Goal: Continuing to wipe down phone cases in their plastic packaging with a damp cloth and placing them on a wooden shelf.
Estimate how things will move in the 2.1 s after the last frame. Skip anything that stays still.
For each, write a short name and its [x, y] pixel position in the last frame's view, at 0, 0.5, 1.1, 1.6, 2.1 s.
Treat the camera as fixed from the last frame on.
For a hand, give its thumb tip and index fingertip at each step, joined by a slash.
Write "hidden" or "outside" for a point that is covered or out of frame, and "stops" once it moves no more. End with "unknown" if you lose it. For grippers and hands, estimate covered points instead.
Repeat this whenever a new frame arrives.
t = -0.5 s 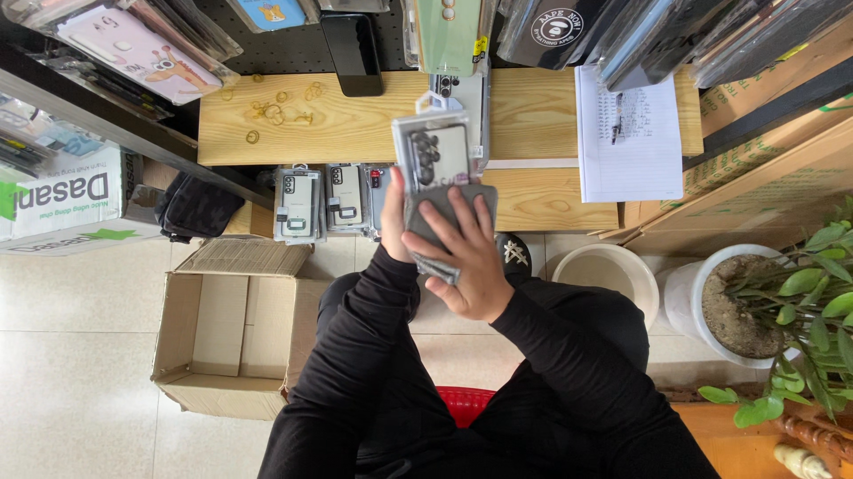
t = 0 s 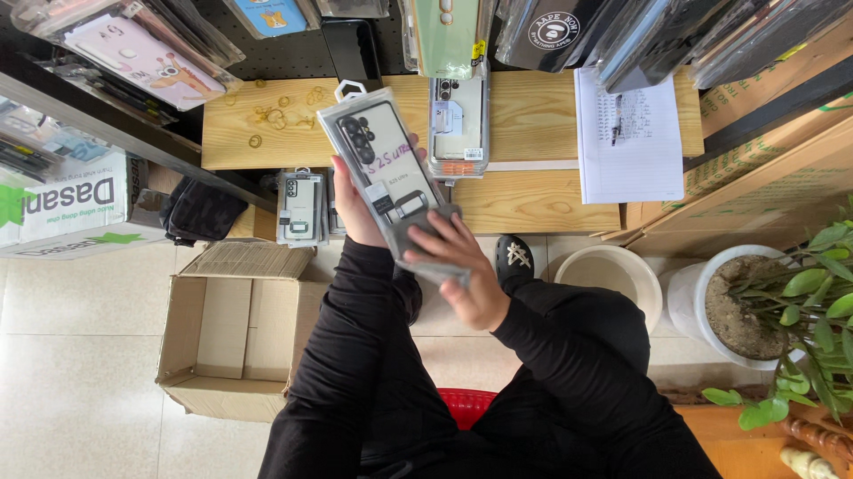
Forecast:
clear phone case in plastic packaging: [388, 177] [470, 224] [464, 232] [406, 197] [377, 168]
gray cleaning cloth: [435, 247] [499, 189] [482, 198] [424, 251] [450, 253]
left hand: [334, 164]/[388, 130] [476, 193]/[497, 185] [451, 188]/[490, 201] [349, 173]/[414, 150] [345, 166]/[375, 135]
right hand: [446, 291]/[404, 261] [504, 246]/[487, 175] [460, 248]/[455, 187] [405, 309]/[381, 265] [503, 234]/[472, 226]

